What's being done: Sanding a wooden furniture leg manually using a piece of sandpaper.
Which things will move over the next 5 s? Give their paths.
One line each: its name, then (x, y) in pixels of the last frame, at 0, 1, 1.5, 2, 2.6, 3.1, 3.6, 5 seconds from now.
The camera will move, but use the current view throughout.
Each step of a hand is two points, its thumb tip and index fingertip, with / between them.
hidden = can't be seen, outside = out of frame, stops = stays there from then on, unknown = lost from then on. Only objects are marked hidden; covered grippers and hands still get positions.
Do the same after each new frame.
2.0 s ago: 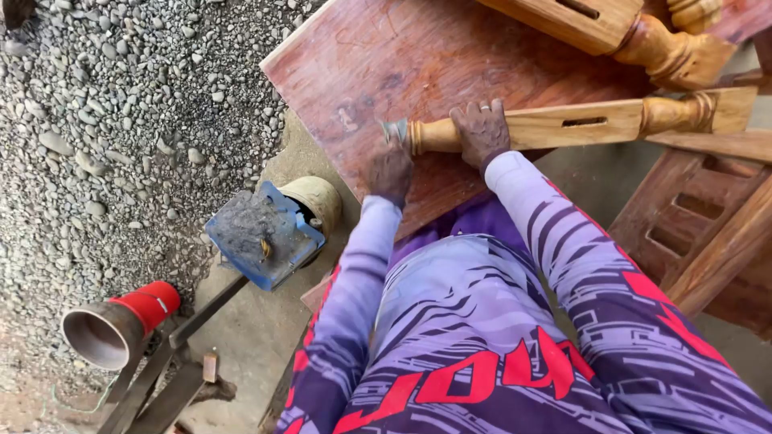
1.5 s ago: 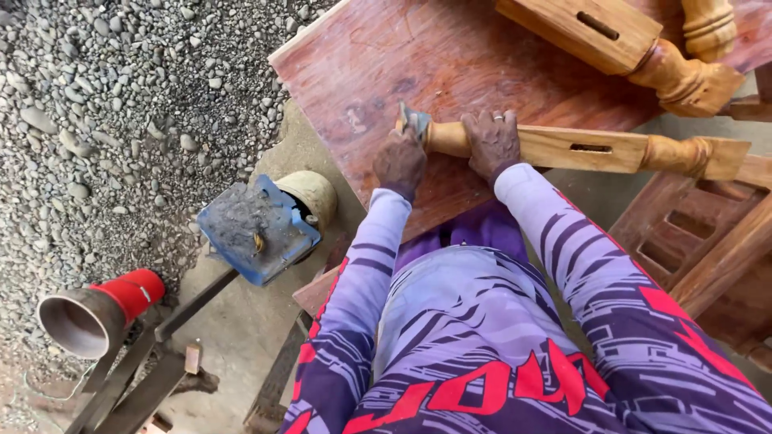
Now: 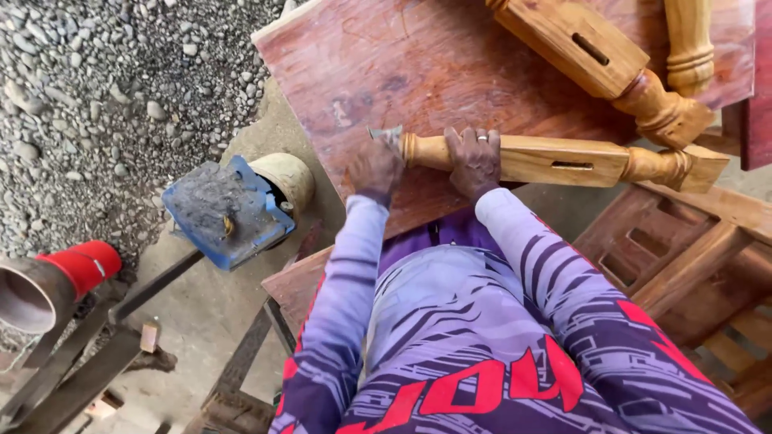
small gray sandpaper piece: (387, 137) (380, 145) (369, 168) (400, 153) (398, 158) (403, 150) (392, 144) (400, 164)
left hand: (392, 140)/(386, 151) (385, 151)/(384, 152) (378, 177)/(376, 162) (402, 168)/(402, 147) (407, 171)/(404, 156) (407, 163)/(404, 157) (393, 152)/(388, 148) (406, 164)/(396, 153)
right hand: (460, 156)/(449, 130) (457, 159)/(450, 138) (459, 159)/(450, 139) (456, 158)/(447, 140) (455, 159)/(448, 141) (455, 164)/(448, 145) (455, 160)/(448, 139) (452, 177)/(447, 157)

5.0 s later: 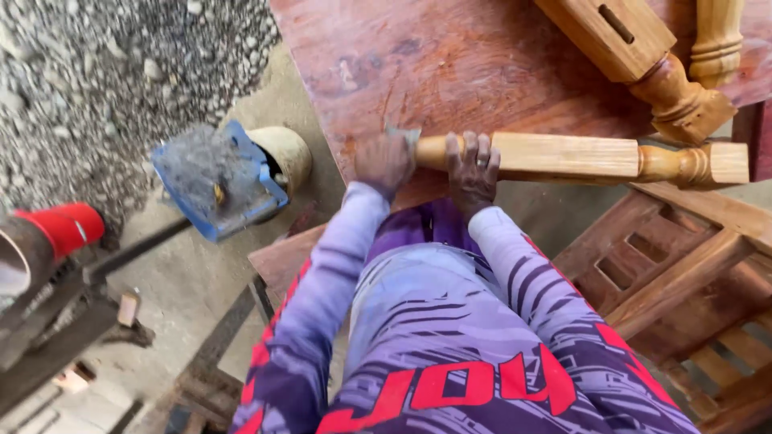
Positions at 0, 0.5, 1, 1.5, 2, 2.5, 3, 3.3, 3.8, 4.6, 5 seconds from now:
turned wooden furniture leg: (564, 157) (558, 167) (562, 161) (559, 163) (557, 160) (552, 167) (557, 163) (560, 161) (561, 158) stops
small gray sandpaper piece: (403, 136) (387, 195) (400, 140) (402, 152) (397, 159) (387, 146) (385, 168) (413, 145) (410, 141) (389, 148) (404, 146)
left hand: (409, 136)/(400, 125) (392, 201)/(385, 201) (403, 154)/(397, 161) (407, 167)/(404, 150) (398, 166)/(396, 167) (394, 153)/(387, 143) (390, 169)/(386, 175) (418, 161)/(415, 144) (423, 158)/(421, 155) (396, 150)/(388, 153) (406, 156)/(389, 150)

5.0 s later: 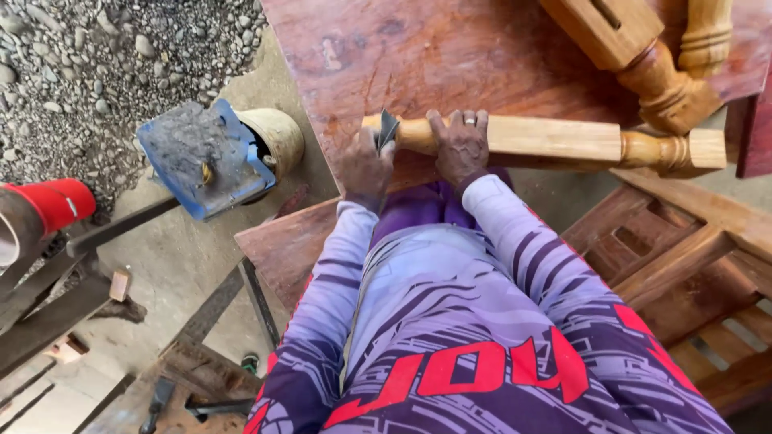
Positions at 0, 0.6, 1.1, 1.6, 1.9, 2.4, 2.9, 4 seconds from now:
small gray sandpaper piece: (386, 128) (394, 106) (392, 119) (400, 106) (396, 107) (392, 121) (394, 99) (398, 103)
left hand: (388, 138)/(371, 131) (397, 120)/(391, 121) (396, 127)/(389, 124) (393, 112)/(387, 120) (397, 118)/(391, 120) (391, 121)/(389, 103) (395, 116)/(390, 102) (395, 110)/(396, 90)
right hand: (444, 143)/(431, 113) (443, 138)/(433, 114) (440, 131)/(433, 113) (440, 139)/(434, 118) (440, 141)/(431, 117) (441, 141)/(432, 110) (441, 127)/(442, 107) (442, 124)/(443, 93)

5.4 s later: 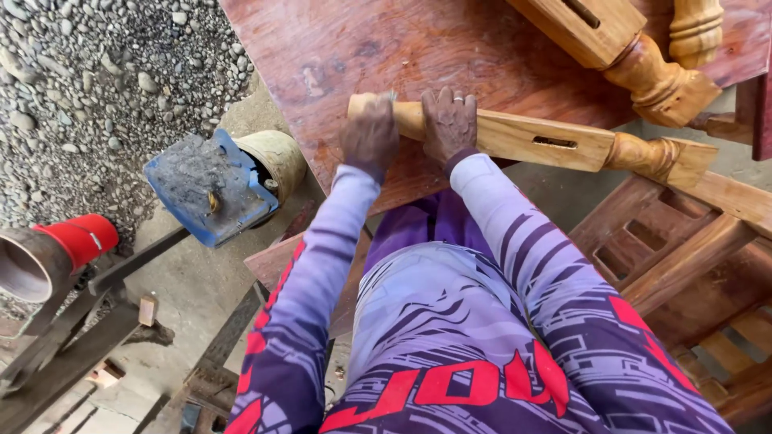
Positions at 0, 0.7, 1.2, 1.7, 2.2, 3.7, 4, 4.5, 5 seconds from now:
small gray sandpaper piece: (386, 102) (385, 99) (365, 100) (384, 102) hidden (386, 81) (385, 86) (391, 86) (384, 86)
left hand: (389, 111)/(387, 101) (387, 98)/(382, 100) (367, 104)/(358, 104) (384, 98)/(378, 108) (376, 85)/(375, 87) (383, 89)/(382, 81) (384, 96)/(383, 85) (387, 93)/(384, 97) (384, 88)/(380, 91)

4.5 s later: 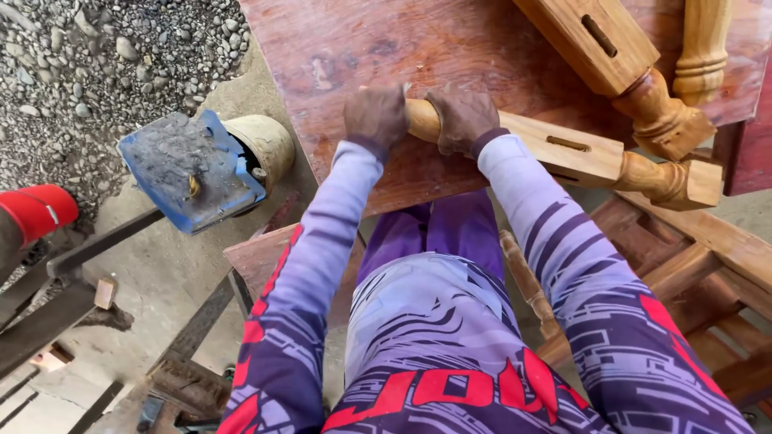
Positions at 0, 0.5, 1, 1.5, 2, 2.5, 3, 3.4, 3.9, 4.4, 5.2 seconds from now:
turned wooden furniture leg: (540, 146) (545, 146) (534, 143) (528, 144) (522, 156) (532, 160) (529, 161) (527, 163) (528, 162) (527, 166) (534, 163)
small gray sandpaper piece: (403, 90) (395, 90) (396, 108) (393, 122) (385, 135) (388, 105) (380, 131) (383, 117) stops
left hand: (398, 97)/(394, 101) (395, 91)/(390, 94) (390, 110)/(387, 103) (391, 133)/(391, 121) (385, 141)/(381, 124) (384, 110)/(379, 115) (380, 127)/(377, 127) (380, 121)/(377, 123) (374, 126)/(371, 127) (370, 116)/(364, 115) (371, 118)/(369, 122)
right hand: (446, 144)/(431, 106) (444, 145)/(432, 107) (445, 149)/(427, 106) (450, 151)/(425, 110) (438, 154)/(427, 120) (433, 150)/(424, 115) (430, 151)/(422, 122) stops

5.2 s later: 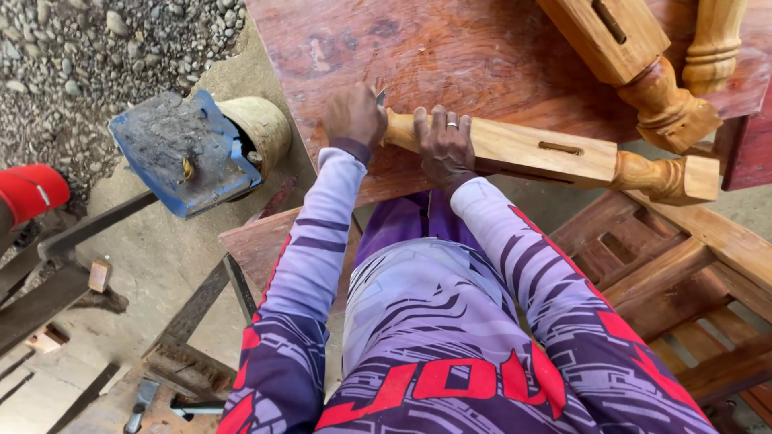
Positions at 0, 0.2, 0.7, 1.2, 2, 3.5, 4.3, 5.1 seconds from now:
turned wooden furniture leg: (536, 153) (533, 153) (532, 151) (534, 149) (522, 143) (537, 144) (542, 149) (543, 153)
small gray sandpaper piece: (380, 98) (377, 86) (370, 84) (368, 113) (376, 103) (392, 88) (392, 93) (392, 85)
left hand: (371, 98)/(369, 102) (374, 91)/(367, 90) (370, 102)/(372, 103) (376, 112)/(371, 96) (378, 111)/(373, 88) (395, 88)/(397, 74) (393, 94)/(391, 92) (395, 86)/(396, 85)

